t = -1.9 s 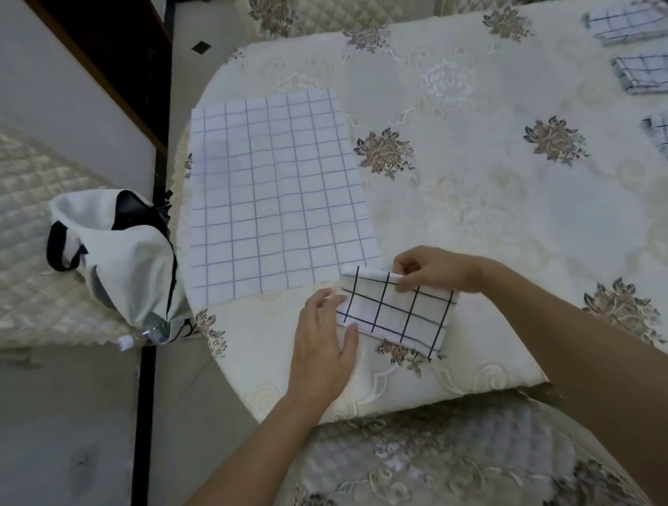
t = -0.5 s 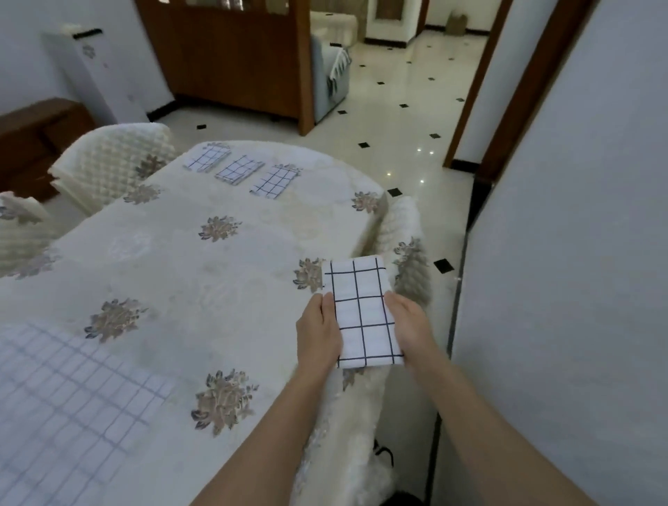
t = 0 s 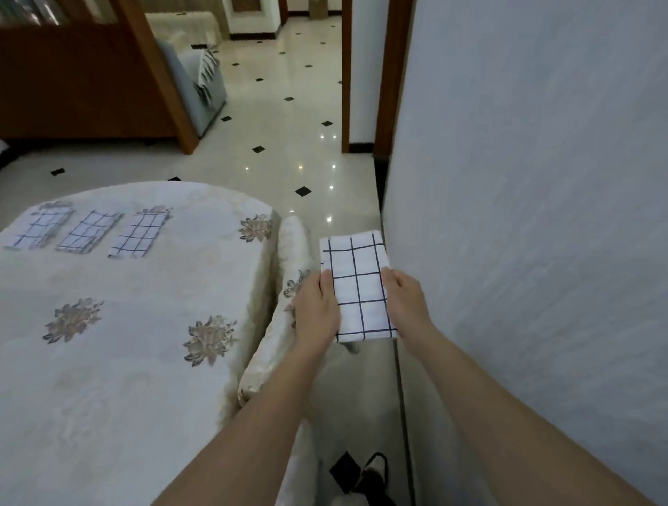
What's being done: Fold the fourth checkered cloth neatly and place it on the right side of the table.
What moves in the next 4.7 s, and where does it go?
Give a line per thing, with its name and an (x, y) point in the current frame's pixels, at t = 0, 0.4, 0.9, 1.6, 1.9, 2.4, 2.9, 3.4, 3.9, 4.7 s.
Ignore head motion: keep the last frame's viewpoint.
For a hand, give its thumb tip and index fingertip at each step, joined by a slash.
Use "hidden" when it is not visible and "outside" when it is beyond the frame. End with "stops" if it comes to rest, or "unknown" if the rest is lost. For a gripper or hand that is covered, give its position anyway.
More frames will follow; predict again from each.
white checkered cloth: (358, 287) (375, 242) (380, 212) (371, 150) (354, 129) (312, 100) (230, 102) (147, 114) (116, 126) (162, 179)
left hand: (324, 270)/(334, 287) (350, 222)/(355, 241) (359, 197)/(363, 213) (354, 138)/(354, 148) (340, 118)/(340, 127) (297, 96)/(301, 106) (215, 105)/(224, 112) (134, 133)/(148, 139) (133, 185)/(146, 184) (197, 229)/(198, 225)
right hand: (385, 269)/(377, 292) (400, 228)/(388, 245) (403, 201)/(392, 218) (388, 143)/(381, 159) (369, 126)/(363, 138) (322, 96)/(323, 110) (238, 102)/(241, 112) (151, 127)/(162, 136) (115, 182)/(130, 181) (159, 230)/(165, 225)

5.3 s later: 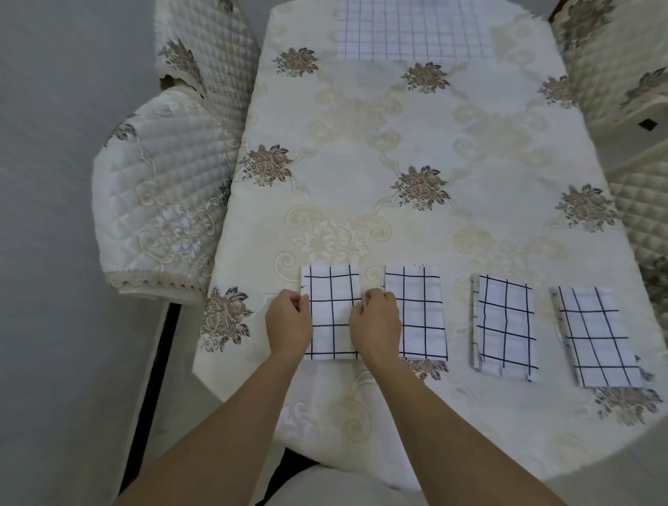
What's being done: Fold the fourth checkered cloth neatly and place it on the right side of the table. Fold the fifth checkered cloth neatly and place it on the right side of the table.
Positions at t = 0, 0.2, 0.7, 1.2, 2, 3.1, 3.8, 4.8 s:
left hand: (301, 296)/(302, 303) (300, 299)/(297, 303) (312, 265)/(303, 235) (339, 193)/(321, 147) (569, 395)/(564, 337) outside outside outside
right hand: (364, 305)/(366, 301) (364, 309)/(365, 304) (359, 259)/(363, 233) (376, 202)/(387, 159) (617, 464)/outside outside outside outside

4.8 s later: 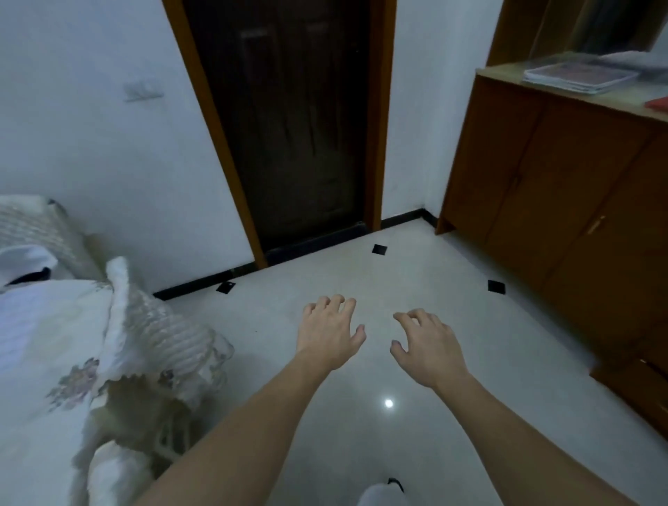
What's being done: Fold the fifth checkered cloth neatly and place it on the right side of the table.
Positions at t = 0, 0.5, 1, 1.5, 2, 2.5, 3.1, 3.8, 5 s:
white checkered cloth: (26, 326) (26, 326) (26, 326) (26, 326) (26, 326) (26, 326) (26, 326) outside outside
left hand: (361, 324)/(348, 304) (312, 251)/(296, 243) (240, 198)/(228, 192) (191, 185)/(181, 187) (120, 193)/(104, 197) (71, 246)/(48, 258) (37, 314)/(12, 329) (25, 337)/(5, 351) (40, 320)/(45, 327)
right hand: (394, 340)/(397, 315) (332, 254)/(329, 239) (260, 198)/(258, 189) (209, 183)/(206, 177) (141, 191)/(131, 189) (78, 231)/(62, 236) (41, 277)/(38, 283) (40, 297)/(26, 304) (62, 275)/(61, 284)

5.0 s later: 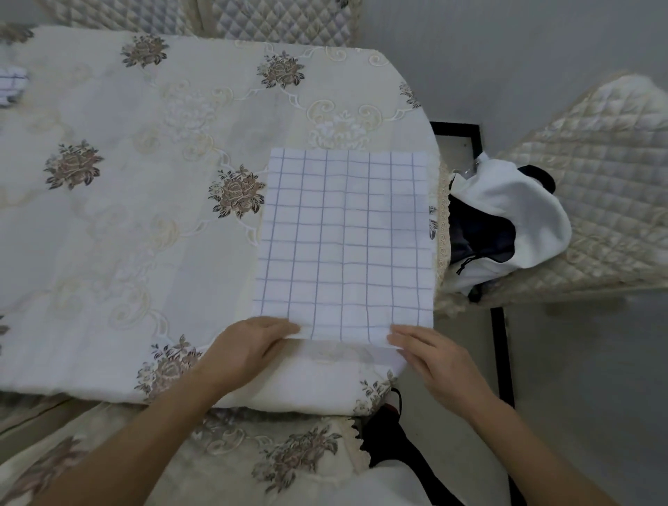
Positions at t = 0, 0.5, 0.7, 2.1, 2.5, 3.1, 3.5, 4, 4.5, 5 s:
white checkered cloth: (345, 245) (325, 308) (327, 288) (319, 265) (319, 269) (323, 280) stops
left hand: (285, 338)/(296, 330) (275, 338)/(280, 343) (259, 277)/(262, 286) (243, 334)/(230, 315) (257, 335)/(236, 298) (243, 347)/(238, 313) (227, 325)/(215, 300) (306, 271)/(297, 242) (318, 298)/(306, 264) (266, 322)/(253, 289)
right hand: (402, 350)/(389, 340) (408, 341)/(406, 348) (376, 257)/(380, 264) (409, 303)/(412, 282) (401, 314)/(407, 277) (415, 322)/(411, 287) (417, 304)/(411, 284) (350, 257)/(356, 226) (316, 285)/(323, 253) (379, 302)/(402, 268)

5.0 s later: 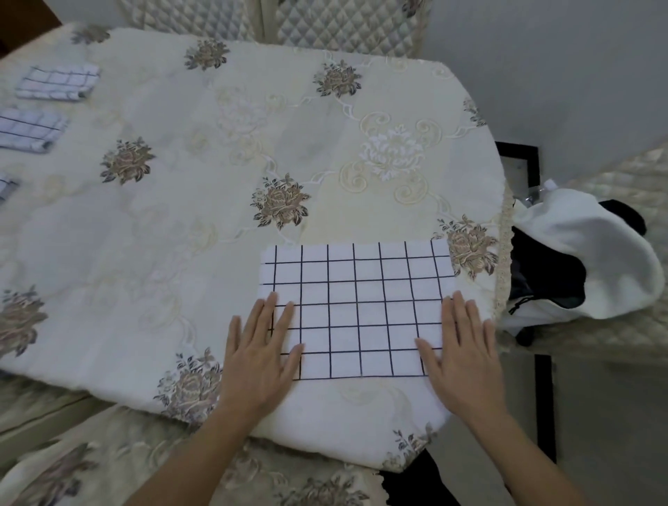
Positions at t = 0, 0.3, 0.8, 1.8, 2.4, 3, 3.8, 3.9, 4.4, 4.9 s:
white checkered cloth: (357, 309) (357, 309) (357, 309) (357, 309) (354, 310) (337, 305) (282, 330) (285, 329) (300, 335) (320, 343)
left hand: (296, 346)/(286, 307) (342, 300)/(333, 263) (273, 280)/(249, 252) (274, 343)/(246, 344) (267, 382)/(245, 372) (229, 362)/(227, 359) (149, 347)/(147, 343) (157, 358)/(127, 345) (317, 411)/(277, 387) (232, 407)/(150, 420)
right hand: (423, 340)/(453, 304) (369, 296)/(395, 263) (417, 284)/(450, 253) (272, 303)/(246, 299) (267, 298)/(259, 290) (247, 279)/(249, 274) (212, 259)/(213, 260) (216, 261)/(219, 262) (213, 280)/(215, 282) (271, 274)/(259, 283)

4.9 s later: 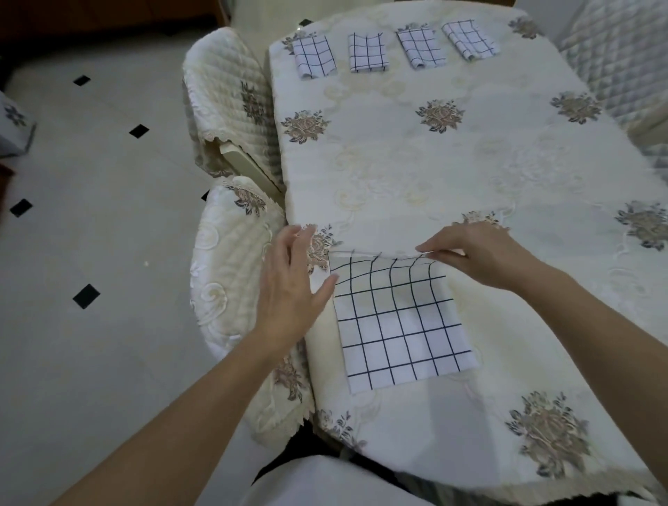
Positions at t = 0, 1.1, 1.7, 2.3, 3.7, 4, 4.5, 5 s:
white checkered cloth: (399, 316) (406, 335) (408, 333) (408, 333) (408, 333) (408, 333) (408, 333) (399, 325)
left hand: (332, 274)/(312, 230) (365, 391)/(367, 359) (399, 329)/(384, 292) (395, 333)/(384, 292) (380, 336)/(359, 298) (372, 324)/(360, 289) (371, 325)/(355, 286) (377, 282)/(372, 264)
right hand: (429, 256)/(417, 251) (450, 365)/(440, 354) (448, 369)/(440, 360) (378, 319)/(384, 289) (388, 322)/(408, 286) (377, 323)/(394, 292) (421, 323)/(446, 292) (453, 320)/(478, 296)

